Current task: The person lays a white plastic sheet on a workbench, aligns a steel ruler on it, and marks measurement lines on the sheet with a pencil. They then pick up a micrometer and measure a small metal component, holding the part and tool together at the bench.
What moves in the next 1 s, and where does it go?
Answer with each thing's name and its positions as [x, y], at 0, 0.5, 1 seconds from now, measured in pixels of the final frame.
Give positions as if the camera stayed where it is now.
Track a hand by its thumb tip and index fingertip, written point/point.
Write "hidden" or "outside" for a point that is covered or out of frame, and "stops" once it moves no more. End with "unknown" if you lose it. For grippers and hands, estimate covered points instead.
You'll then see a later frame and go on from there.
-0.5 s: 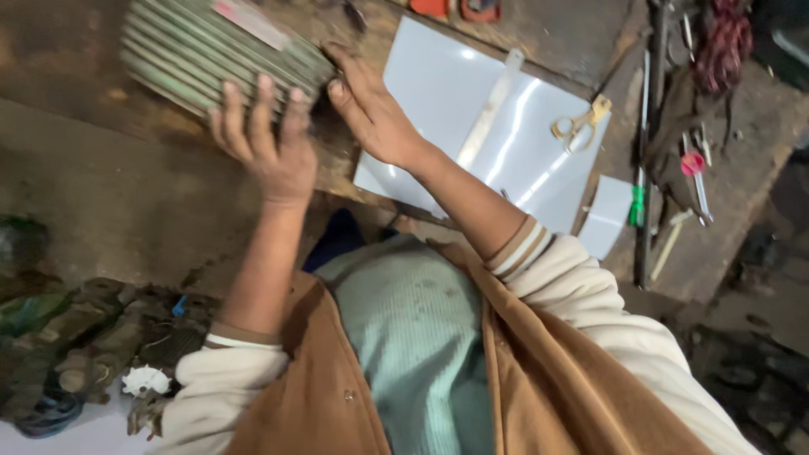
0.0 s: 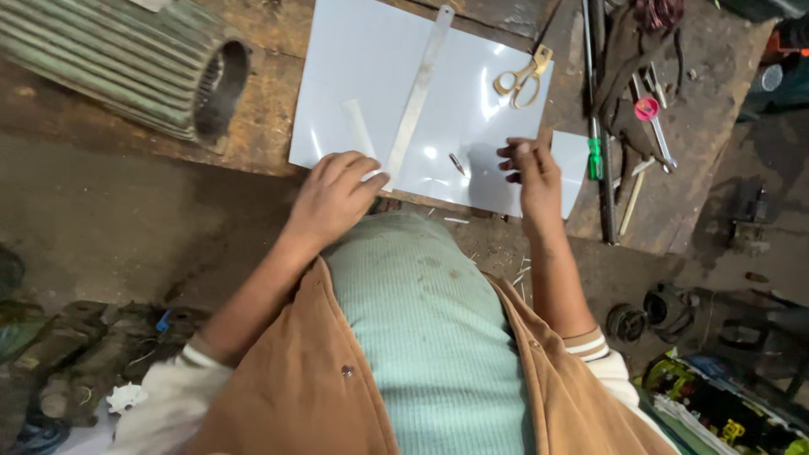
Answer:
narrow white plastic strip: [360, 133] [361, 156] [353, 210]
left hand: [366, 187]/[375, 175] [362, 203]/[365, 178] [329, 198]/[325, 186]
right hand: [520, 145]/[506, 142] [455, 208]/[451, 200] [499, 103]/[511, 82]

